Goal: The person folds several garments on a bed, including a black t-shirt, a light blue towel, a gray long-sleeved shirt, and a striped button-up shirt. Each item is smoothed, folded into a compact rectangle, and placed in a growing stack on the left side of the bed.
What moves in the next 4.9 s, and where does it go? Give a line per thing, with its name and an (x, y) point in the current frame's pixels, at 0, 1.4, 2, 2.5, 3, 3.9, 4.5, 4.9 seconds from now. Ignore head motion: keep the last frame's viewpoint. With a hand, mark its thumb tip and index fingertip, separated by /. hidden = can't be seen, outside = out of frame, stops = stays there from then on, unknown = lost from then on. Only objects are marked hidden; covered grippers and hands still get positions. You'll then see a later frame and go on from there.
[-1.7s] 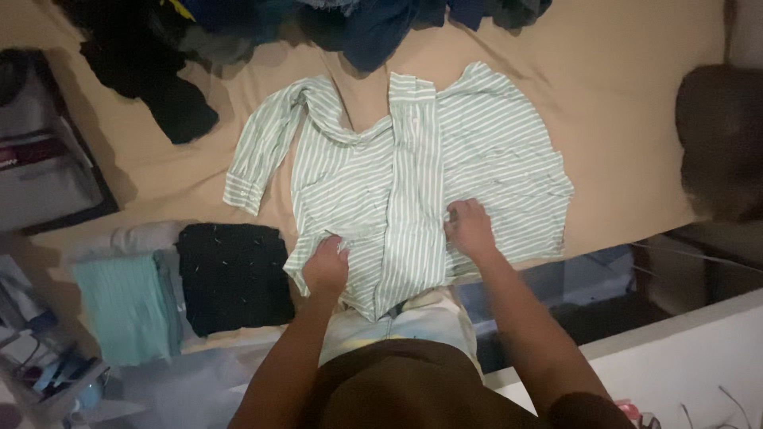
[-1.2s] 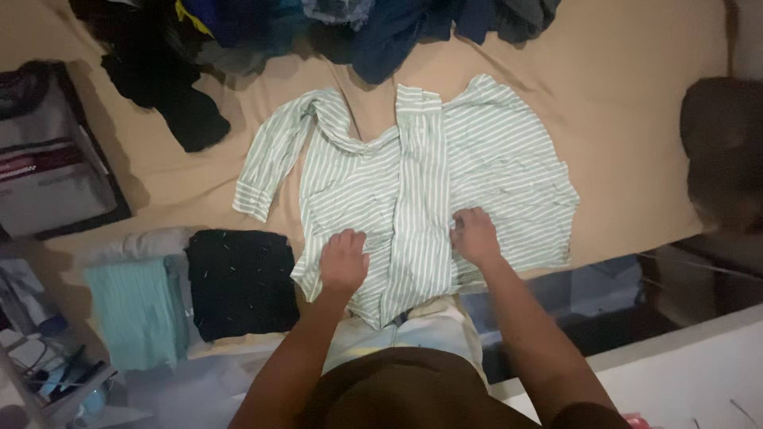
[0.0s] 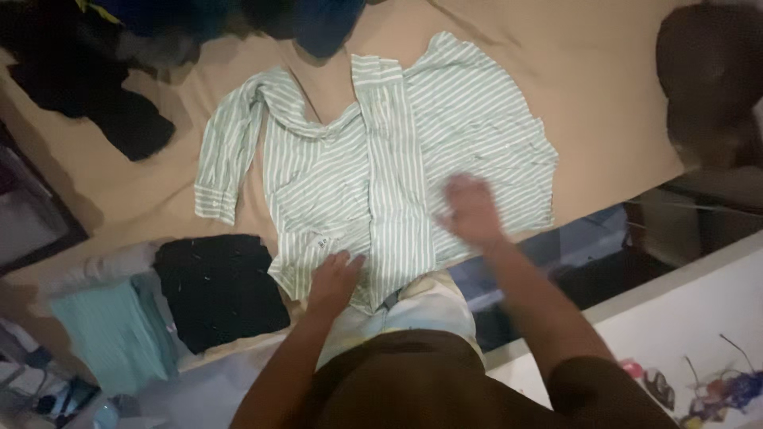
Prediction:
green and white striped button-up shirt: (398, 176) (393, 172) (393, 172) (394, 170) (391, 173) (400, 176) (396, 162) (402, 217)
left hand: (351, 273)/(358, 256) (327, 237)/(328, 231) (340, 243)/(337, 239) (317, 254)/(311, 250) (331, 302)/(342, 284) (332, 295)/(334, 280) (301, 230)/(301, 221) (315, 256)/(308, 243)
right hand: (445, 212)/(455, 183) (408, 204)/(425, 186) (410, 208)/(424, 203) (410, 205)/(424, 199) (505, 193)/(525, 184) (513, 166)/(536, 144) (485, 196)/(486, 155) (519, 222)/(506, 203)

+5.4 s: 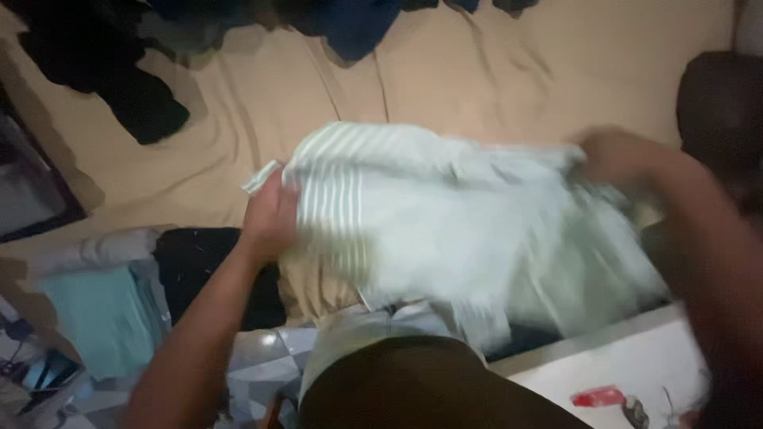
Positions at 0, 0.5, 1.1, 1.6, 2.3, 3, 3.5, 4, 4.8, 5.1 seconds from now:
green and white striped button-up shirt: (453, 226) (409, 150) (417, 153) (430, 157) (437, 164) (430, 210) (431, 202) (433, 189) (442, 151) (444, 140)
left hand: (291, 191)/(294, 184) (324, 251)/(322, 244) (344, 269)/(338, 264) (370, 238)/(373, 230) (330, 102)/(320, 96) (375, 271)/(378, 268) (373, 270)/(380, 265) (372, 257)/(377, 255) (324, 96)/(333, 55) (336, 173)/(316, 151)
right hand: (579, 175)/(587, 162) (458, 235)/(471, 236) (475, 190)/(502, 197) (552, 214)/(554, 213) (484, 111)/(502, 67) (463, 188)/(476, 202) (477, 161)/(480, 172) (490, 123)/(487, 90) (584, 111)/(601, 95) (584, 119)/(617, 110)

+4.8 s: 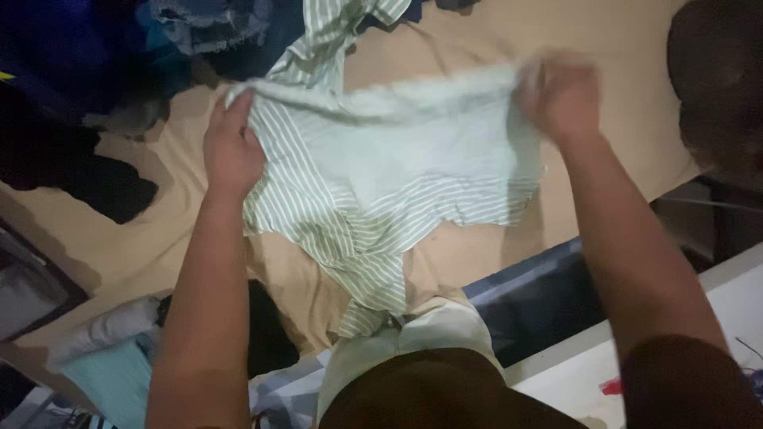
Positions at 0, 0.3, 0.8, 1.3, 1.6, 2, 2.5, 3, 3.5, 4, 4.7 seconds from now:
green and white striped button-up shirt: (387, 161) (391, 147) (380, 145) (371, 164) (373, 166) (368, 171) (366, 167) (381, 163) (381, 163) (394, 170) (400, 163)
left hand: (251, 130)/(249, 88) (285, 202)/(260, 185) (346, 264)/(336, 273) (328, 281)/(326, 274) (336, 289)/(344, 284) (356, 324)/(354, 326) (357, 262)/(355, 250) (359, 231)/(359, 227) (314, 216)/(297, 195) (284, 183)/(257, 166) (295, 138)/(282, 121)
right hand: (527, 93)/(542, 73) (531, 99)/(564, 83) (493, 204)/(488, 207) (507, 199)/(501, 191) (509, 211)/(508, 209) (501, 220)/(521, 222) (383, 255)/(367, 239) (427, 210)/(419, 180) (457, 152)/(467, 118) (522, 63)/(555, 20) (513, 35)/(513, 26)

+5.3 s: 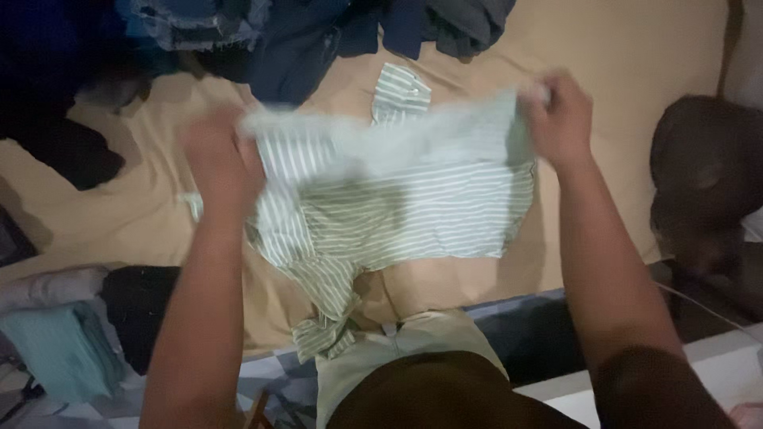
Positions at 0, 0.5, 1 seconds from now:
green and white striped button-up shirt: (372, 185) (366, 161) (367, 180)
left hand: (252, 142)/(244, 122) (338, 169)/(335, 150) (336, 128)/(330, 114)
right hand: (523, 98)/(535, 90) (332, 50)/(338, 26) (391, 218)/(393, 213)

